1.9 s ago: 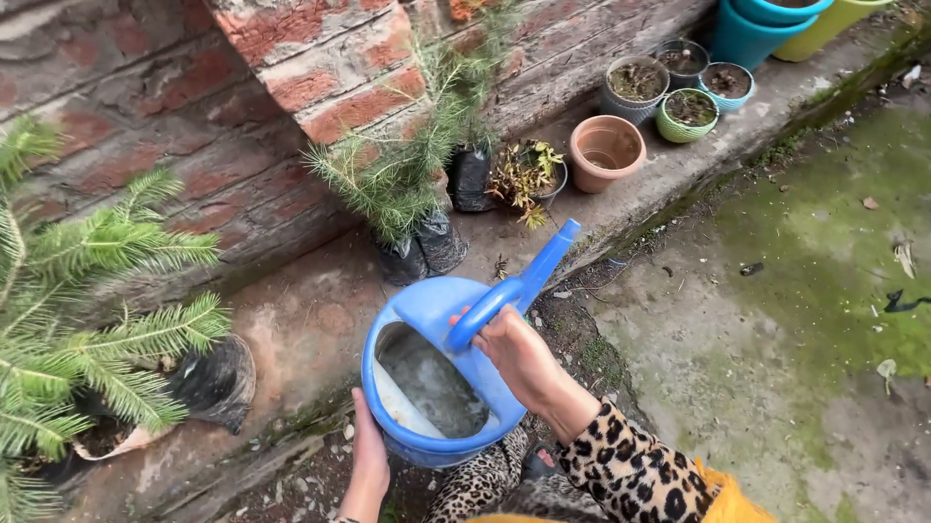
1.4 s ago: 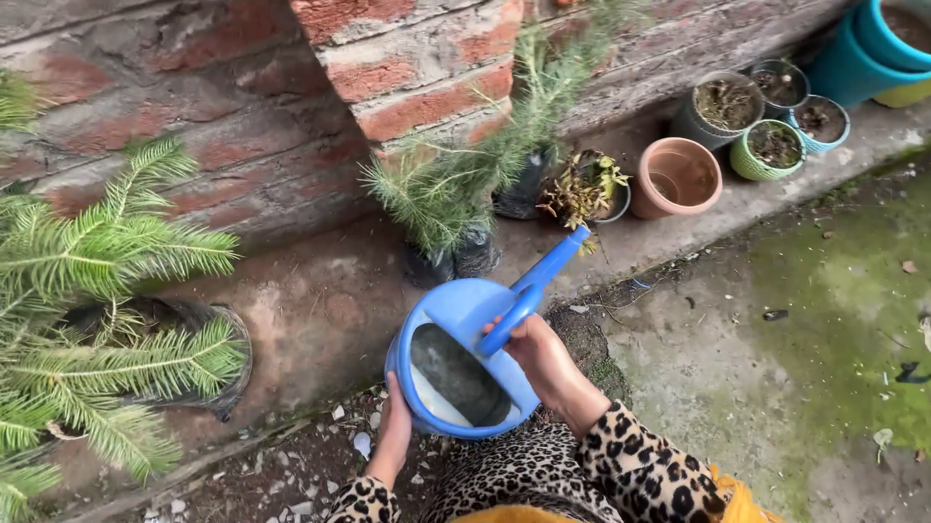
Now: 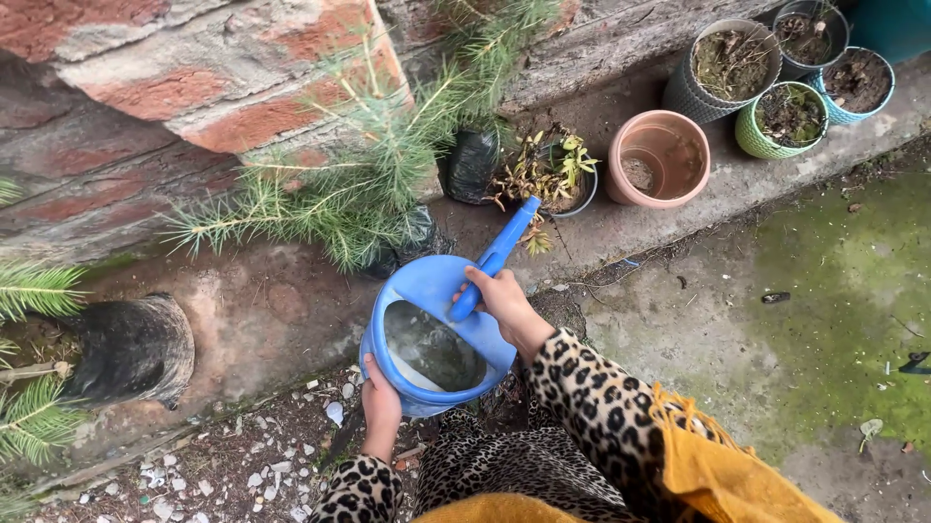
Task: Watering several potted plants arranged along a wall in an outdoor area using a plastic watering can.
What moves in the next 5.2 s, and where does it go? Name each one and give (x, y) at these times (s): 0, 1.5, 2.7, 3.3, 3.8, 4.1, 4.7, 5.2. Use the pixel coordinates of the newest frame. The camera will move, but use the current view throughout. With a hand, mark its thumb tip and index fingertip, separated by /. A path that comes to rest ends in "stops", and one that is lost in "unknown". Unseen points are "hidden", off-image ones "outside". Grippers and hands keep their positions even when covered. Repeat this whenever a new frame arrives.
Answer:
left hand: (367, 356)/(400, 375) (396, 338)/(404, 362) (374, 343)/(407, 368) (375, 339)/(417, 365) (361, 342)/(399, 366) (360, 335)/(400, 359) (384, 344)/(409, 371) (378, 352)/(398, 374)
right hand: (468, 267)/(465, 286) (482, 265)/(489, 282) (476, 299)/(471, 289) (484, 297)/(479, 292) (472, 288)/(471, 283) (471, 284)/(471, 277) (523, 225)/(514, 181) (483, 281)/(465, 268)

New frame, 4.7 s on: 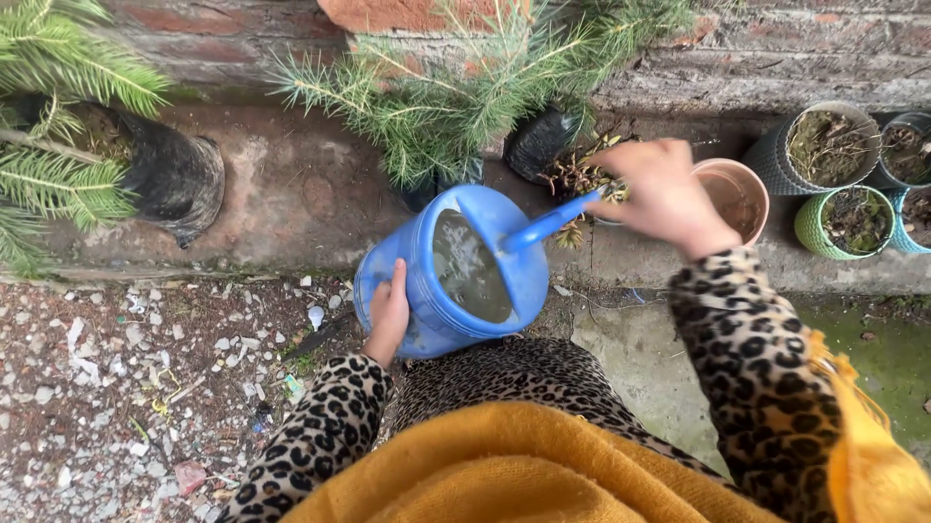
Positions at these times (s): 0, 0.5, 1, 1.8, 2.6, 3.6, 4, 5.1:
blue plastic watering can: (460, 270) (459, 268) (459, 262) (455, 265) (453, 273) (434, 285) (382, 307) (231, 306)
left hand: (405, 262)/(414, 297) (394, 268)/(402, 297) (390, 254)/(407, 282) (387, 257)/(406, 288) (394, 259)/(408, 295) (367, 279)/(388, 303) (306, 305)/(342, 326) (157, 317)/(215, 339)
right hand: (581, 205)/(592, 161) (518, 243)/(509, 224) (511, 245)/(501, 239) (500, 243)/(498, 239) (504, 248)/(500, 243) (480, 267)/(473, 258) (428, 281)/(415, 272) (276, 269)/(260, 262)

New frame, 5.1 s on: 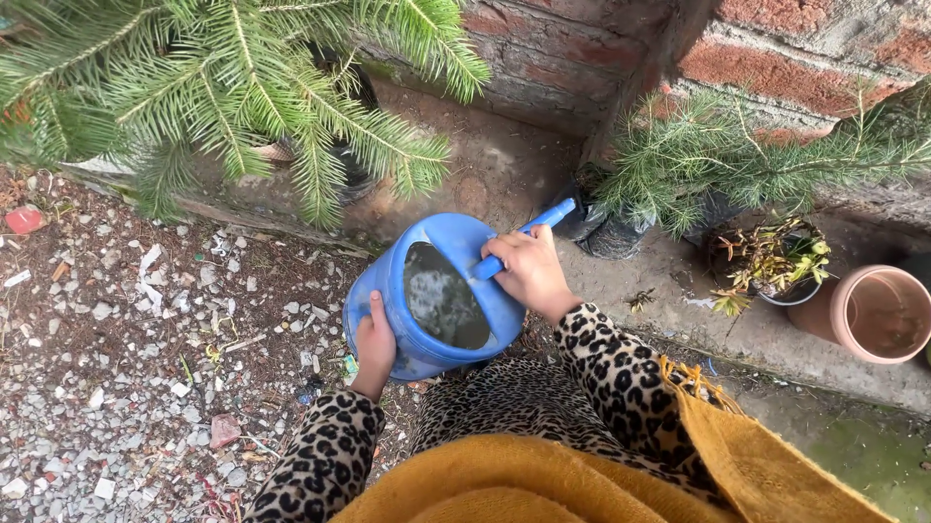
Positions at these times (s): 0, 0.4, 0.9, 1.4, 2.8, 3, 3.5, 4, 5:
blue plastic watering can: (441, 293) (450, 285) (477, 283) (497, 279) (268, 420) (187, 407) (89, 305) (24, 252) outside
left hand: (380, 287)/(396, 319) (384, 279)/(402, 308) (413, 269)/(425, 303) (436, 267)/(441, 299) (176, 463)/(237, 438) (71, 473)/(147, 439) outside/(35, 343) outside outside
right hand: (494, 269)/(487, 259) (498, 258)/(493, 251) (528, 260)/(525, 252) (550, 260)/(545, 250) (293, 371)/(265, 379) (204, 364)/(165, 368) (100, 249)/(67, 245) (64, 192)/(37, 188) outside

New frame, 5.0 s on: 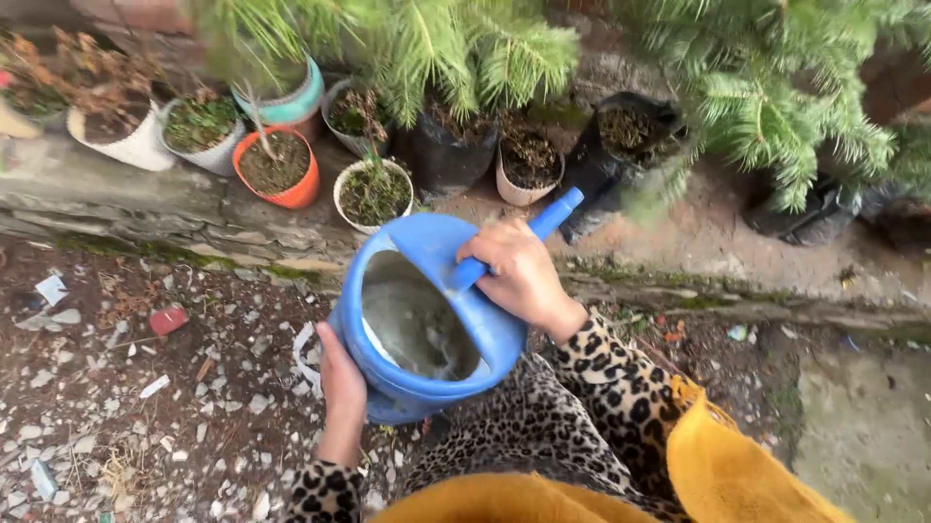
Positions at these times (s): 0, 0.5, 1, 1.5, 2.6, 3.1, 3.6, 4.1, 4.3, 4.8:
blue plastic watering can: (432, 312) (447, 246) (484, 198) (493, 186) (494, 190) (496, 189) (479, 211) (435, 250) (436, 248) (465, 210)
left hand: (328, 303)/(349, 313) (342, 255)/(369, 264) (395, 172)/(403, 220) (419, 158)/(420, 207) (418, 162)/(422, 214) (421, 157)/(426, 211) (405, 190)/(403, 241) (371, 226)/(379, 272) (371, 211)/(387, 246) (436, 205)/(411, 186)
right hand: (476, 269)/(464, 261) (485, 184)/(480, 195) (534, 155)/(537, 153) (553, 131)/(549, 125) (553, 133)/(552, 127) (553, 133)/(553, 127) (521, 172)/(528, 173) (464, 225)/(462, 219) (462, 239)/(460, 230) (495, 223)/(493, 196)

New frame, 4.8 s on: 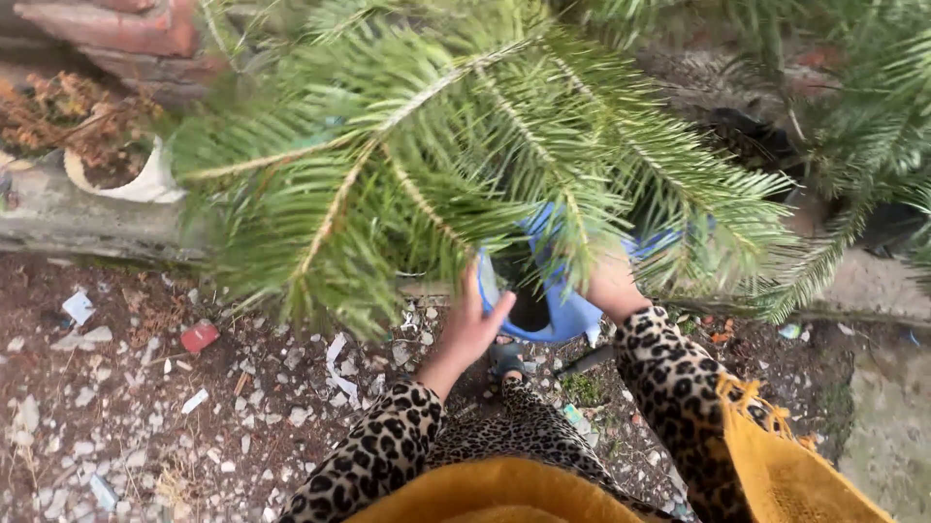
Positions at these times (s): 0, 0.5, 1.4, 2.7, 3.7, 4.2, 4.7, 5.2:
left hand: (516, 296)/(479, 261) (560, 287)/(562, 226) (556, 270)/(554, 257) (549, 285)/(553, 262) (551, 283)/(555, 260) (551, 285)/(558, 252) stops
right hand: (566, 280)/(565, 249) (552, 248)/(563, 218) (583, 268)/(582, 253) (587, 279)/(583, 269) stops

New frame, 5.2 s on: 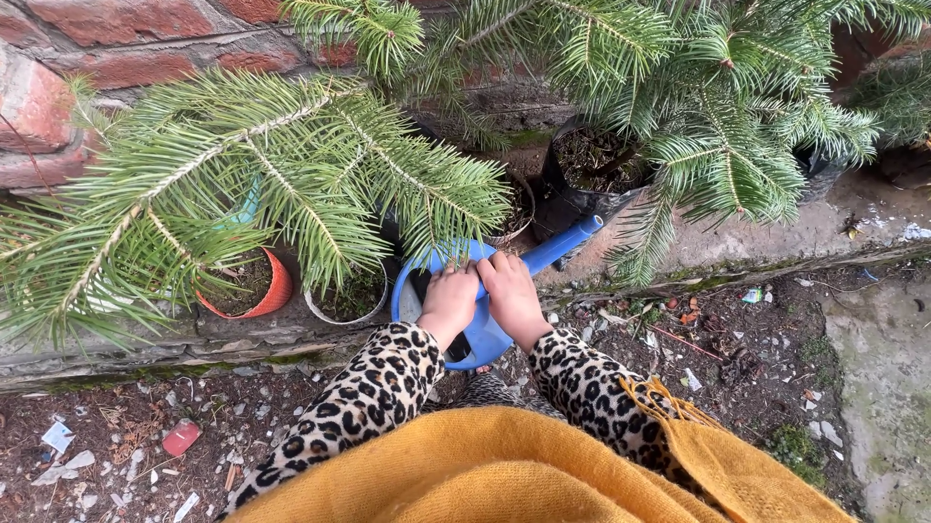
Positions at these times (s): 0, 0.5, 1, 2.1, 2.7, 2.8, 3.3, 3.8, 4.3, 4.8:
blue plastic watering can: (463, 302) (463, 304) (455, 306) (468, 299) (449, 326) (441, 331) (437, 309) (447, 285) stops
left hand: (471, 298)/(471, 265) (472, 302)/(472, 266) (392, 310)/(375, 288) (412, 353)/(411, 329) (411, 381)/(404, 357) (399, 390)/(397, 356) (364, 325)/(372, 333) (383, 289)/(407, 315) (386, 281)/(384, 298) (389, 294)/(400, 328)
right hand: (493, 283)/(487, 277) (494, 284)/(487, 277) (492, 287)/(488, 279) (509, 278)/(508, 255) (492, 291)/(505, 274) (482, 288)/(489, 270) (489, 228)/(503, 219) (503, 202)/(509, 189) stops

